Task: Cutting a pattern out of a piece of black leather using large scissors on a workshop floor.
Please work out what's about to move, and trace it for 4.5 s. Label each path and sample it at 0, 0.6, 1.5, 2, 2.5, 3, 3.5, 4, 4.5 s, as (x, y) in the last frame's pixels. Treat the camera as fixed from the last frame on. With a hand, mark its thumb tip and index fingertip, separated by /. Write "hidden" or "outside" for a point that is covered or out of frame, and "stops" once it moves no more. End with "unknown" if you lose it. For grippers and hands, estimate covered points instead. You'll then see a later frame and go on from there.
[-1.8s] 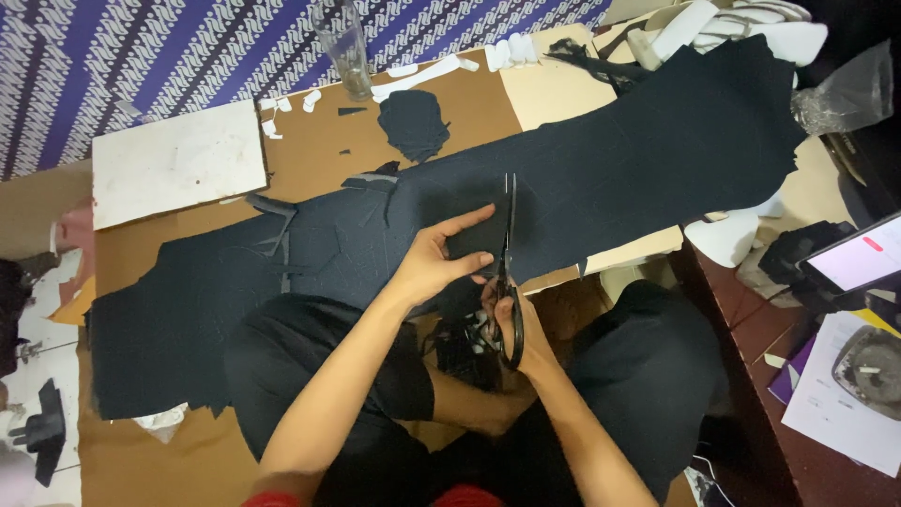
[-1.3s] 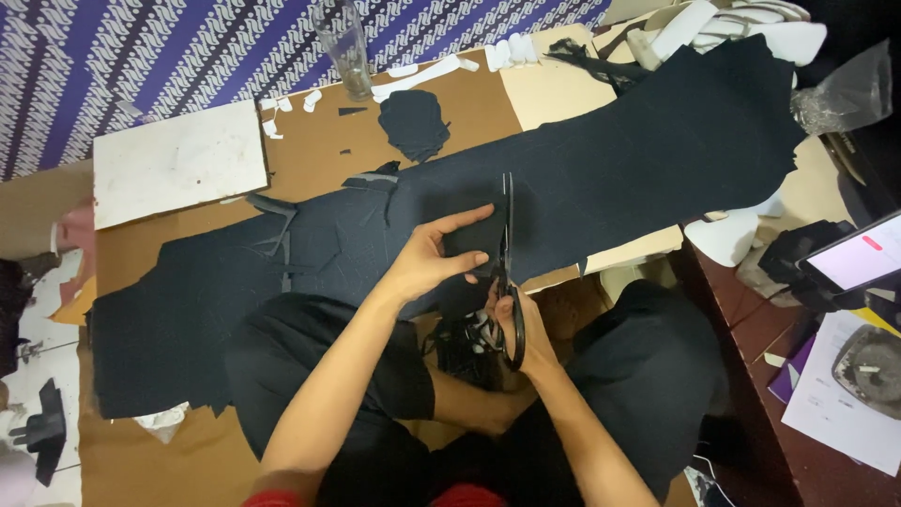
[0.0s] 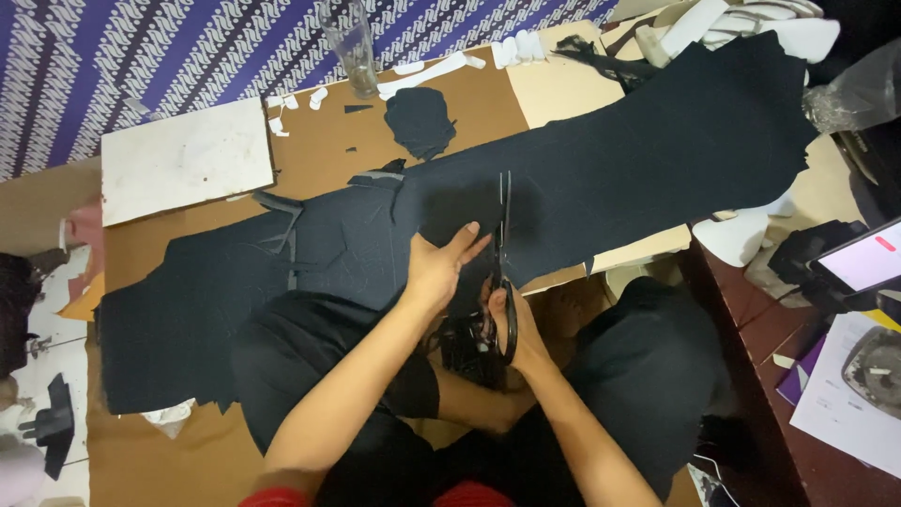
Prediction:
left hand: (472, 231)/(460, 211) (465, 224)/(456, 191) (468, 238)/(467, 204) (468, 242)/(470, 210) (472, 248)/(474, 213) (468, 250)/(472, 213) (448, 213)/(430, 175) (482, 231)/(468, 198) (464, 216)/(447, 178)
right hand: (493, 281)/(475, 297) (487, 301)/(482, 322) (489, 299)/(482, 319) (493, 304)/(479, 315) (493, 298)/(486, 313) (486, 306)/(496, 326) (497, 294)/(493, 321) (487, 287)/(477, 287) (486, 295)/(481, 318)

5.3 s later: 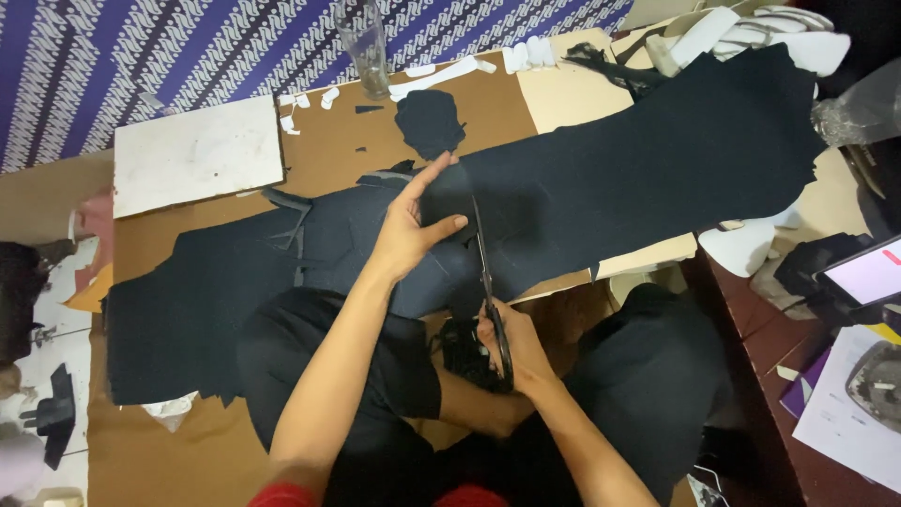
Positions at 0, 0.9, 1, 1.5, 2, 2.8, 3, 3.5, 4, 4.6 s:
large black-handled scissors: (487, 282) (493, 283) (497, 281) (497, 279) (496, 282) (573, 251) (555, 250) (489, 280) stops
small black leather cutout: (445, 204) (457, 215) (463, 217) (464, 217) (465, 217) (476, 244) (456, 214) stops
medium black leather piece: (469, 282) (470, 283) (472, 284) (471, 284) (471, 284) (485, 290) (488, 275) (470, 277) stops
left hand: (466, 219)/(447, 152) (478, 242)/(469, 171) (486, 248)/(479, 178) (488, 248)/(481, 181) (484, 237)/(482, 183) (498, 259)/(503, 230) (469, 223)/(466, 210) (462, 218)/(457, 211) (466, 224)/(461, 214) (467, 223)/(462, 217)
right hand: (472, 313)/(479, 332) (477, 311)/(481, 328) (485, 308)/(483, 319) (478, 300)/(486, 325) (479, 300)/(482, 321) (502, 258)/(524, 256) (538, 257)/(514, 269) (478, 291)/(468, 306) (482, 295)/(473, 311) (476, 291)/(480, 324)

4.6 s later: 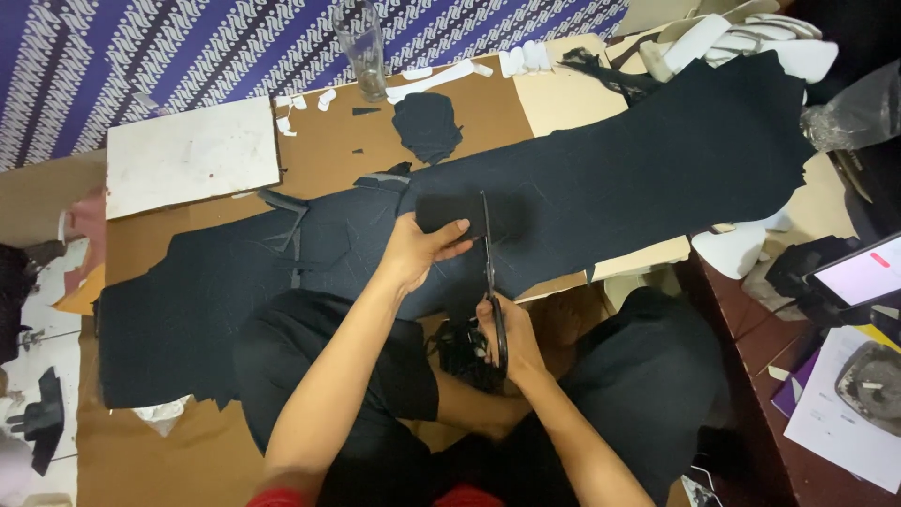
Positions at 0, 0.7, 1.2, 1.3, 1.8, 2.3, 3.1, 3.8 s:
large black-handled scissors: (491, 284) (542, 256) (548, 258) (550, 256) (564, 258) (570, 267) (564, 261) (565, 278)
small black leather cutout: (449, 215) (467, 250) (430, 150) (427, 125) stops
medium black leather piece: (467, 283) (480, 291) (479, 264) (484, 263) (490, 265) (495, 271) (482, 272) (477, 267)
left hand: (465, 226)/(460, 220) (483, 276)/(462, 251) (426, 168)/(410, 159) (422, 139)/(409, 136) (511, 210)/(488, 174) (485, 243)/(492, 238) (464, 272)/(436, 234) (456, 248)/(455, 237)
right hand: (475, 294)/(478, 327) (481, 281)/(504, 282) (498, 271)/(509, 276) (501, 273)/(512, 277) (517, 271)/(524, 278) (530, 275)/(538, 284) (531, 273)/(537, 279) (520, 272)/(541, 279)

